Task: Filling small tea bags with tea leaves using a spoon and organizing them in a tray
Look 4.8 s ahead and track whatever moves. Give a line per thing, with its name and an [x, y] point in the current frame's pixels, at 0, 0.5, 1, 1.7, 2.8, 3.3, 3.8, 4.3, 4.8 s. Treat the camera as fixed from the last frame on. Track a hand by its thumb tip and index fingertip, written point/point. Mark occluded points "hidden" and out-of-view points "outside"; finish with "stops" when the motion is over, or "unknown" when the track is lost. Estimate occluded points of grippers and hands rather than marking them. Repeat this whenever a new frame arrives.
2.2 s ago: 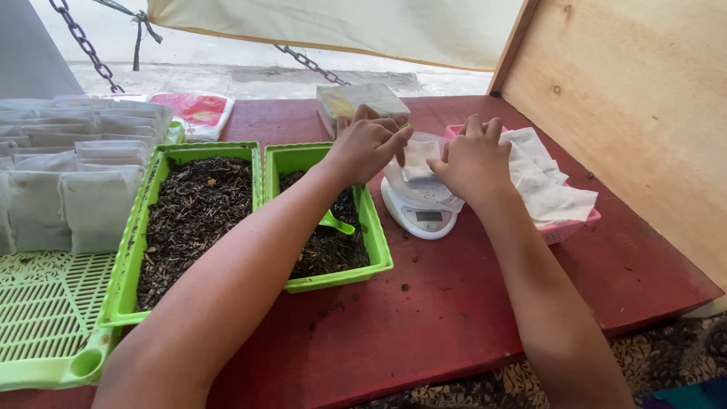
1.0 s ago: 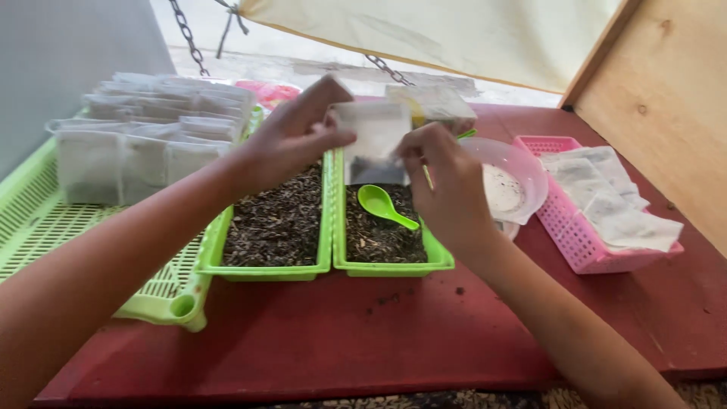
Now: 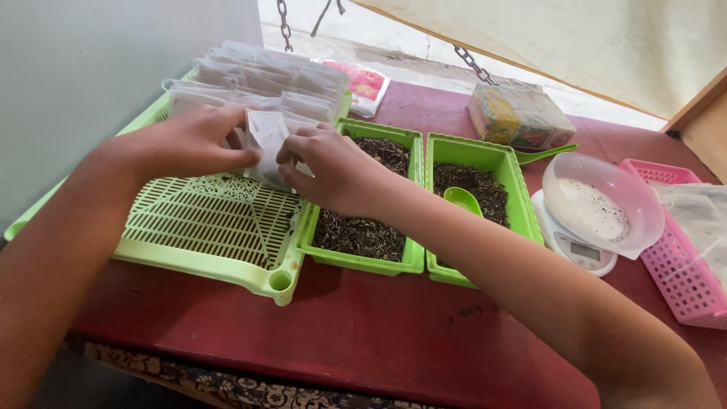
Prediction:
white drawstring tea bag: [269, 148] [282, 161] [289, 163] stops
white drawstring tea bag: hidden hidden hidden outside [717, 183] [532, 190] [519, 195] [521, 203] [526, 211]
left hand: [262, 159]/[246, 151] [272, 188]/[282, 131] [293, 131]/[287, 98] [685, 194]/[686, 190] [700, 209]/[688, 162] [529, 191]/[539, 136] [516, 173]/[522, 167] [533, 205]/[532, 187] [530, 196]/[526, 197]
right hand: [280, 169]/[286, 164] [307, 163]/[309, 169] [502, 143]/[491, 135] outside outside [566, 204]/[571, 197] [562, 204]/[558, 186] [544, 207]/[546, 204] [552, 205]/[546, 200]

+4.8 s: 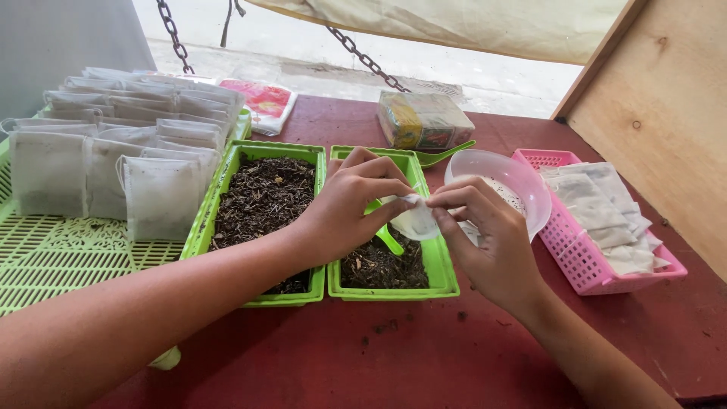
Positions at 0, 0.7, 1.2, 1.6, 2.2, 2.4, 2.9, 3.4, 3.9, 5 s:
white drawstring tea bag: [413, 217] [412, 197] [418, 210] [414, 201] [420, 207] [416, 198] [421, 187] [405, 203] [360, 154] [362, 151]
green plastic spoon: [385, 234] [385, 234] [385, 234] [385, 234] [385, 234] [385, 234] [385, 234] [385, 234] [385, 234] [389, 182]
left hand: [414, 201]/[412, 202] [430, 251]/[431, 150] [413, 242]/[450, 166] [412, 227]/[442, 164] [408, 234]/[444, 171] [396, 227]/[425, 162] [384, 220]/[420, 148] [401, 230]/[419, 178] [365, 174]/[359, 142] [371, 175]/[363, 132]
right hand: [435, 208]/[430, 203] [439, 212]/[439, 198] [436, 221]/[436, 210] [437, 221]/[436, 215] [433, 230]/[440, 212] [439, 215]/[436, 206] [441, 217]/[438, 197] [443, 210]/[433, 209] [413, 254]/[372, 224] [403, 203]/[405, 199]

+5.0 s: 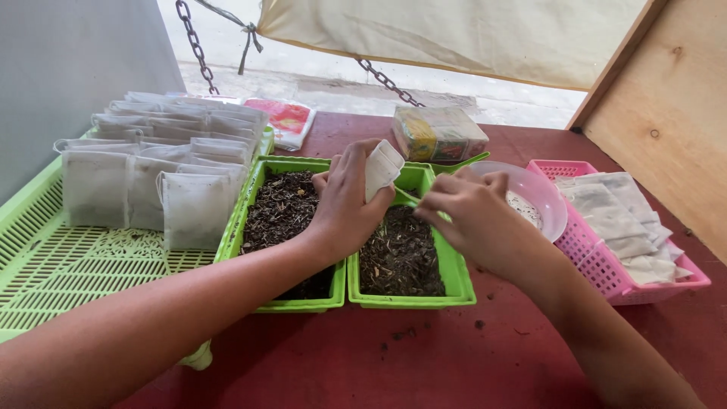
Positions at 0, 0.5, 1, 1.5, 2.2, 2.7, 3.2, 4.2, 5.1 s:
white drawstring tea bag: [382, 168] [386, 170] [392, 176] [397, 178] [392, 180] stops
green plastic spoon: [407, 197] [421, 176] [421, 195] [424, 192] [417, 188] [417, 204] [414, 234] [413, 234] [411, 242]
left hand: [390, 190]/[383, 151] [390, 195]/[384, 148] [390, 203]/[393, 156] [396, 205]/[401, 155] [390, 202]/[397, 155] [392, 205]/[396, 163] [397, 209]/[393, 170] [395, 205]/[392, 168] [394, 203]/[392, 168]
right hand: [421, 217]/[422, 213] [446, 184]/[440, 190] [437, 198]/[431, 189] [433, 206]/[431, 203] [435, 199]/[427, 192] [438, 188]/[437, 189] [429, 195]/[434, 206] [436, 195]/[435, 206] [439, 205]/[429, 196]

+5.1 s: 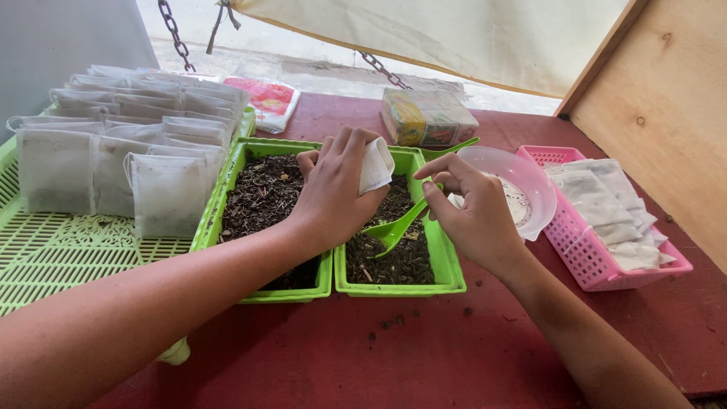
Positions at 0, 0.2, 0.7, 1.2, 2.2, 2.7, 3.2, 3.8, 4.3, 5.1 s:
green plastic spoon: [398, 227] [392, 225] [389, 232] [388, 231] [420, 196] [415, 204] [416, 204] [421, 192] [417, 198] [435, 183]
right hand: [427, 188]/[416, 178] [429, 188]/[413, 186] [395, 222]/[405, 209] [398, 209]/[403, 208] [435, 173]/[440, 175] [431, 174]/[435, 182] [433, 175]/[436, 181] [444, 166]/[442, 173] [439, 169]/[436, 177] [459, 154]/[458, 164]

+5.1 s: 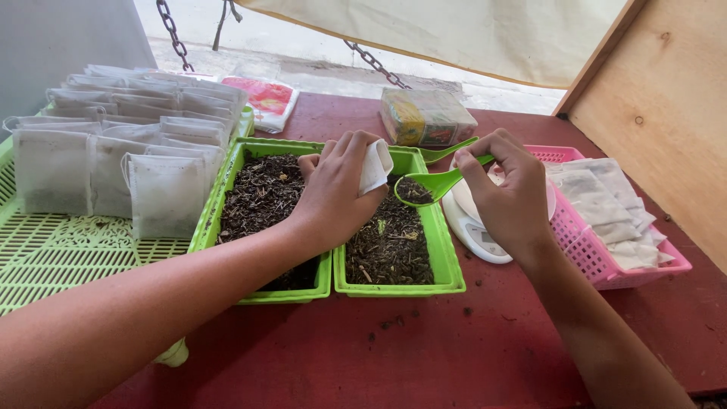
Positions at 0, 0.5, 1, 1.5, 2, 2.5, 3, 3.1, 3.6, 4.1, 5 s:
white drawstring tea bag: [375, 167] [382, 177] [380, 179] [375, 174] [377, 181] [367, 170] [360, 169] [360, 170] [402, 180] [429, 149] [411, 143]
green plastic spoon: [435, 183] [435, 167] [429, 168] [410, 164] [406, 179] [405, 162] [413, 174] [403, 197] [393, 215] stops
left hand: [380, 190]/[379, 152] [395, 196]/[389, 161] [401, 195]/[389, 164] [395, 193]/[377, 167] [401, 200]/[394, 164] [397, 178]/[394, 157] [359, 145]/[398, 149] [361, 148]/[394, 150] [403, 167]/[417, 147] [402, 180]/[397, 181] [392, 174]/[393, 156]
right hand: [459, 153]/[457, 164] [469, 155]/[462, 152] [462, 157]/[457, 155] [433, 165]/[437, 156] [412, 186]/[427, 192] [437, 175]/[450, 203] [430, 184]/[445, 181] [418, 203]/[430, 195] [401, 213]/[417, 181] [408, 175]/[416, 158] [420, 179]/[417, 182]

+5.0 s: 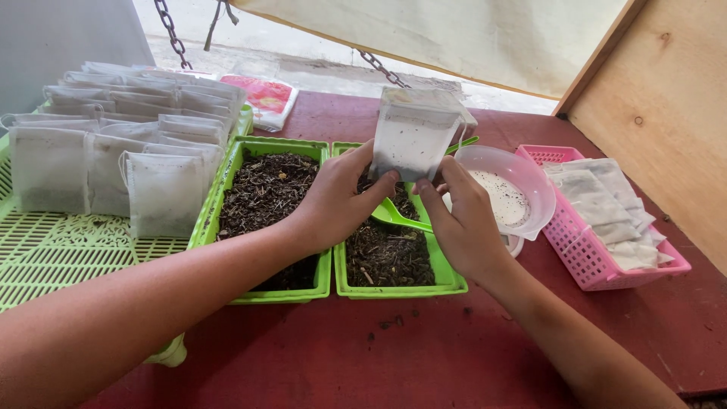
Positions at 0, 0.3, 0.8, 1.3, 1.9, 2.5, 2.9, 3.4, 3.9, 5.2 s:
white drawstring tea bag: [412, 142] [409, 142] [412, 146] [420, 152] [423, 148] [432, 152] [435, 145] [424, 152] [416, 152] [413, 151]
left hand: [393, 173]/[394, 155] [394, 173]/[393, 171] [398, 173]/[388, 170] [402, 182]/[396, 164] [407, 178]/[401, 163] [397, 176]/[396, 172] [400, 175]/[402, 172] [405, 175]/[403, 162] [411, 179]/[411, 158] [401, 169]/[403, 156]
right hand: [421, 178]/[418, 181] [416, 180]/[423, 189] [414, 181]/[420, 189] [421, 179]/[424, 178] [412, 182]/[418, 188] [416, 182]/[418, 191] [419, 182]/[422, 189] [427, 189]/[424, 197] [423, 182]/[418, 186] [418, 183]/[422, 185]

